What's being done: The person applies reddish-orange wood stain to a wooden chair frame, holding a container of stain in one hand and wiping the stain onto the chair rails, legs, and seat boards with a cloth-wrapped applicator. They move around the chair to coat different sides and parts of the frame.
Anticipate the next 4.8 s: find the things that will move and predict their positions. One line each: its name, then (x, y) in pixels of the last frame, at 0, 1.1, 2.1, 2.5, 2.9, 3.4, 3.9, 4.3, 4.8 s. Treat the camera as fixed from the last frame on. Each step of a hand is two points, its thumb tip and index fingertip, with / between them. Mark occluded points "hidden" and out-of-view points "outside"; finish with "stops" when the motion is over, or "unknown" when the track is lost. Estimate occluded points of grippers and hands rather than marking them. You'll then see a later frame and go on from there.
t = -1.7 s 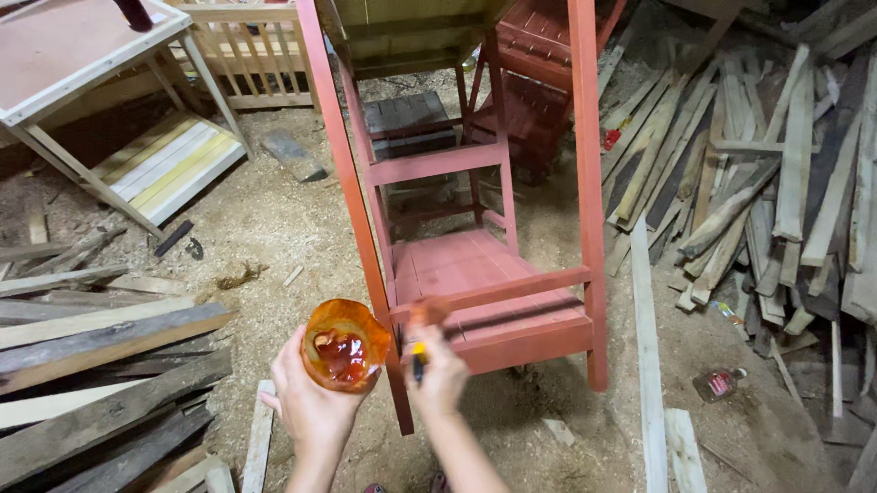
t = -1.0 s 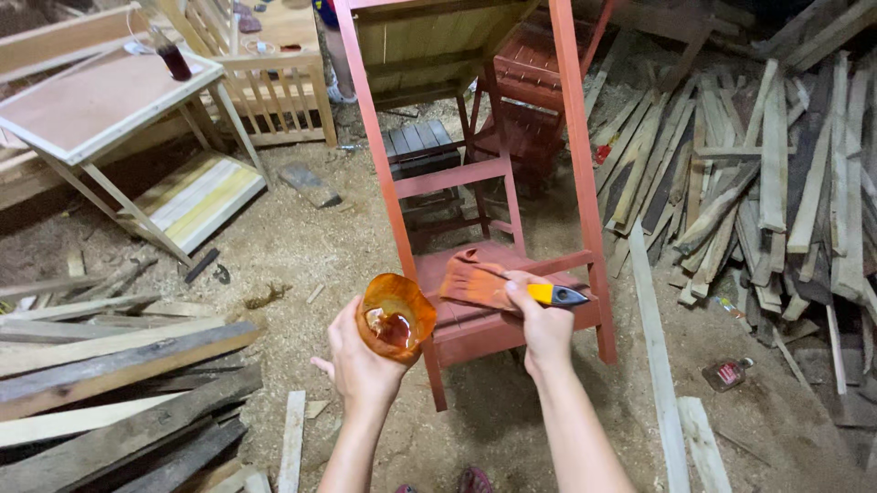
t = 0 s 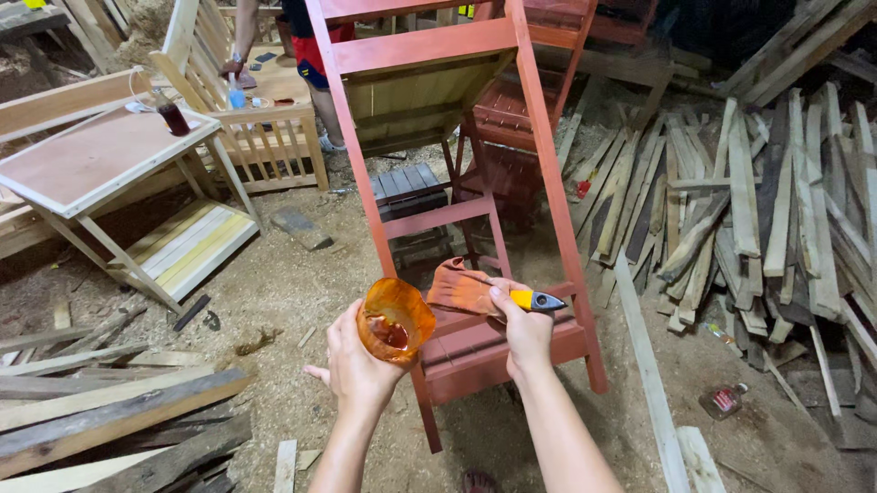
orange plastic stain cup: (395, 322) (414, 316) (416, 325) (420, 320) (422, 319) (423, 301) (463, 287) (476, 277) (467, 218)
cloth-wrapped brush with yellow and black handle: (491, 293) (520, 283) (474, 321) (496, 313) (517, 305) (550, 295) (632, 277) (632, 230) (530, 181)
left hand: (420, 351)/(359, 300) (428, 347)/(376, 293) (401, 353)/(390, 296) (437, 345)/(383, 292) (447, 346)/(390, 298) (446, 334)/(387, 287) (489, 318)/(427, 267) (504, 300)/(444, 259) (488, 248)/(434, 202)
right hand: (496, 290)/(497, 284) (531, 274)/(526, 267) (457, 331)/(458, 312) (483, 316)/(479, 299) (537, 291)/(528, 284) (571, 293)/(568, 291) (653, 277)/(638, 273) (652, 231)/(649, 222) (548, 194)/(529, 176)

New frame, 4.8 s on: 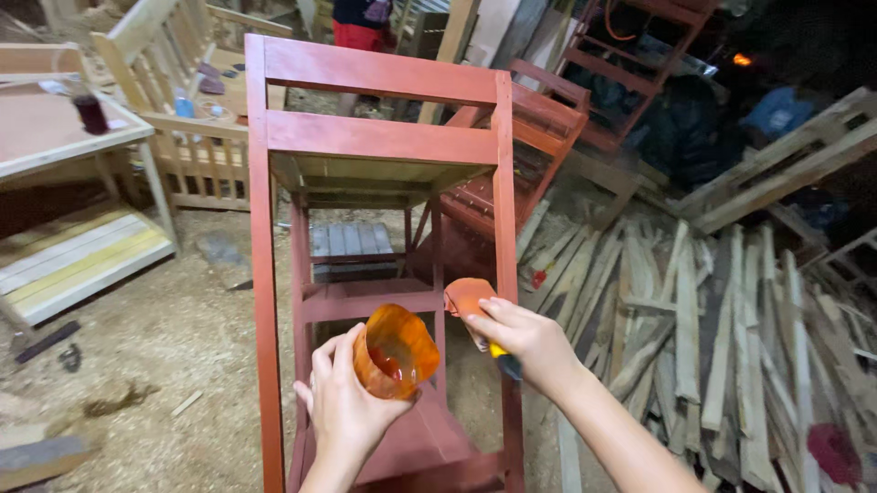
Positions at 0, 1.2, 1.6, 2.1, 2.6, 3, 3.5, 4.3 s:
orange plastic stain cup: (396, 352) (399, 303) (397, 300) (397, 304) (389, 330) (374, 354) (366, 397) (356, 466)
cloth-wrapped brush with yellow and black handle: (482, 322) (487, 295) (489, 251) (491, 205) (497, 404) (503, 385) (494, 441) (485, 421)
left hand: (414, 397)/(359, 323) (411, 342)/(370, 276) (409, 338)/(366, 273) (410, 342)/(365, 278) (402, 372)/(360, 305) (390, 393)/(340, 328) (389, 439)/(332, 372) outside/(319, 434)
right hand: (499, 342)/(482, 317) (491, 283)/(487, 283) (496, 248)/(490, 245) (495, 229)/(483, 219) (512, 399)/(511, 399) (506, 405)/(504, 397) (506, 460)/(485, 434) (480, 418)/(483, 408)

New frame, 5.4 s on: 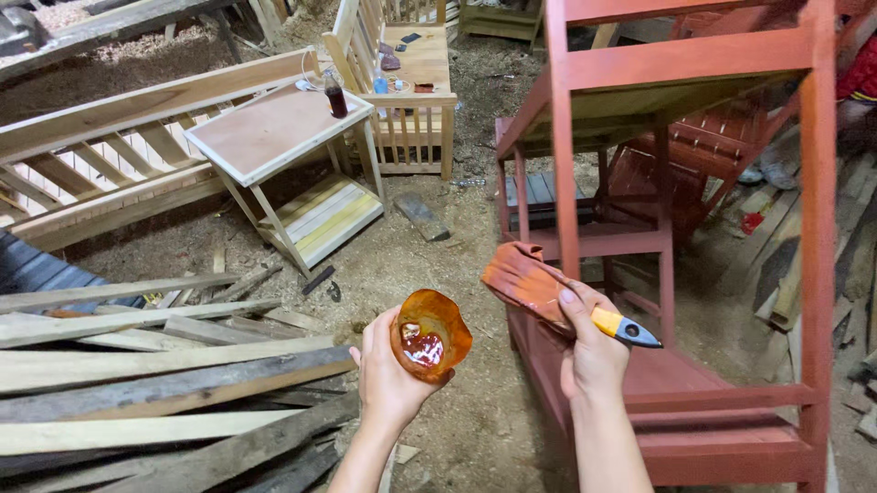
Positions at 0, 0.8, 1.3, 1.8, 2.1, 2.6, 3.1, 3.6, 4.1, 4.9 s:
orange plastic stain cup: (430, 336) (423, 226) (449, 202) (456, 184) (459, 176) (473, 189) (486, 189) (476, 190) (474, 184) (466, 206)
cloth-wrapped brush with yellow and black handle: (559, 299) (498, 216) (521, 211) (485, 187) (472, 174) (484, 192) (540, 224) (535, 194) (530, 214) (537, 248)
left hand: (451, 374)/(399, 307) (435, 257)/(405, 205) (453, 231)/(435, 184) (454, 210)/(452, 159) (457, 194)/(458, 147) (464, 206)/(476, 159) (482, 214)/(481, 168) (472, 212)/(473, 168) (465, 206)/(474, 164) (459, 229)/(466, 188)
right hand: (566, 293)/(573, 286) (494, 205)/(504, 201) (519, 203)/(528, 202) (475, 186)/(488, 177) (458, 174)/(474, 168) (470, 188)/(486, 183) (543, 218)/(552, 221) (547, 177)/(556, 188) (540, 203)/(549, 213) (547, 237)/(550, 246)

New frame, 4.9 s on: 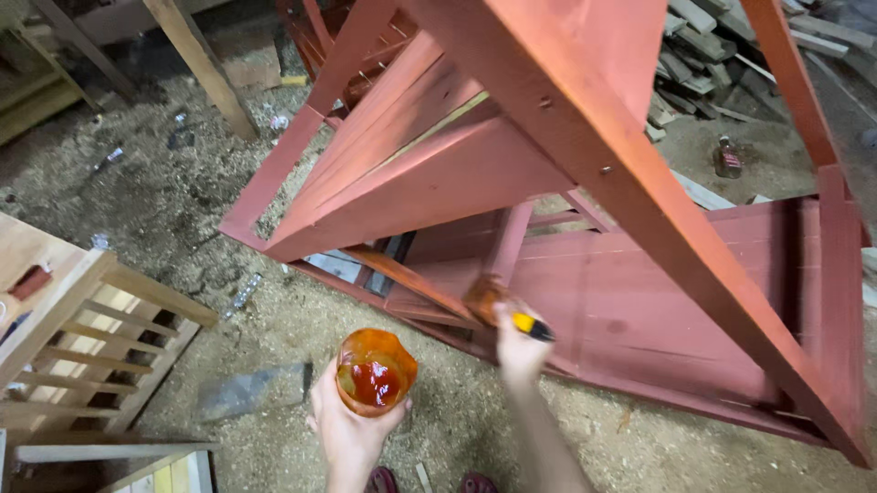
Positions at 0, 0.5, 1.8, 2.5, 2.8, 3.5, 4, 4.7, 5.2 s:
orange plastic stain cup: (374, 373) (375, 377) (390, 387) (404, 376) (418, 373) (451, 373) (482, 381) (486, 390) (495, 399)
cloth-wrapped brush with yellow and black handle: (504, 310) (464, 307) (507, 354) (528, 370) (498, 352) (557, 376) (577, 386) (557, 389) (594, 434)
left hand: (408, 405)/(341, 356) (409, 408)/(339, 360) (421, 419)/(355, 374) (433, 408)/(372, 357) (446, 406)/(387, 352) (470, 411)/(424, 348) (493, 422)/(458, 352) (496, 428)/(470, 357) (491, 442)/(477, 360)
right hand: (497, 288)/(508, 291) (458, 288)/(472, 278) (498, 340)/(503, 325) (525, 355)/(525, 346) (488, 349)/(496, 334) (545, 366)/(549, 359) (559, 369)/(572, 370) (553, 376)/(554, 366) (588, 434)/(605, 414)

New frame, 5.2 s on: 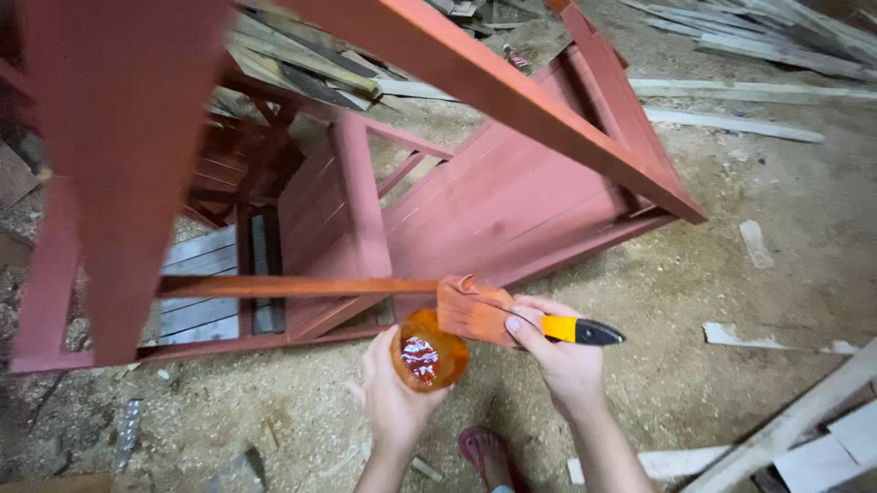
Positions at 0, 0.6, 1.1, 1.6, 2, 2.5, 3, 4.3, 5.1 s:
orange plastic stain cup: (429, 351) (406, 369) (408, 350) (415, 354) (415, 368) (417, 372) (412, 373) (362, 396) (306, 412)
cloth-wrapped brush with yellow and black handle: (518, 320) (436, 379) (490, 334) (513, 286) (482, 290) (481, 300) (502, 297) (402, 304) (329, 294)
left hand: (447, 391)/(393, 327) (424, 399)/(366, 331) (430, 390)/(370, 323) (439, 380)/(381, 331) (437, 396)/(382, 345) (439, 401)/(382, 351) (437, 399)/(380, 352) (390, 416)/(324, 384) (344, 423)/(259, 394)
right hand: (513, 323)/(518, 299) (414, 397)/(416, 365) (486, 337)/(489, 318) (506, 269)/(515, 261) (470, 287)/(478, 272) (476, 302)/(479, 290) (495, 293)/(502, 279) (393, 304)/(398, 283) (317, 297)/(330, 277)

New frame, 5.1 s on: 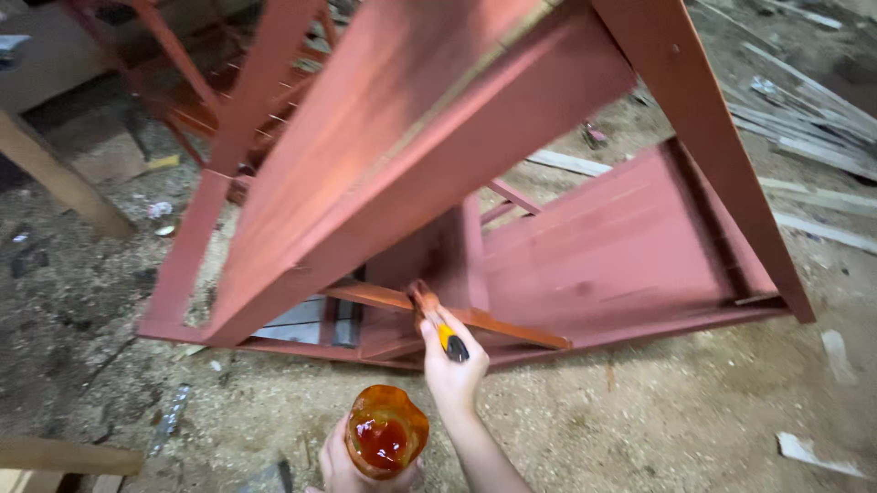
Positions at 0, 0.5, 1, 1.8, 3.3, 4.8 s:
orange plastic stain cup: (386, 431) (357, 425) (363, 421) (453, 359) (615, 354) (845, 188)
cloth-wrapped brush with yellow and black handle: (437, 320) (452, 304) (461, 311) (559, 308) (714, 368) outside
left hand: (420, 451)/(347, 404) (395, 456)/(314, 403) (396, 456)/(317, 397) (473, 400)/(410, 333) (629, 408)/(589, 305) (866, 238)/(799, 161)
right hand: (426, 321)/(439, 304) (441, 286)/(453, 275) (451, 288)/(460, 279) (575, 308)/(567, 294) (728, 363)/(716, 354) outside

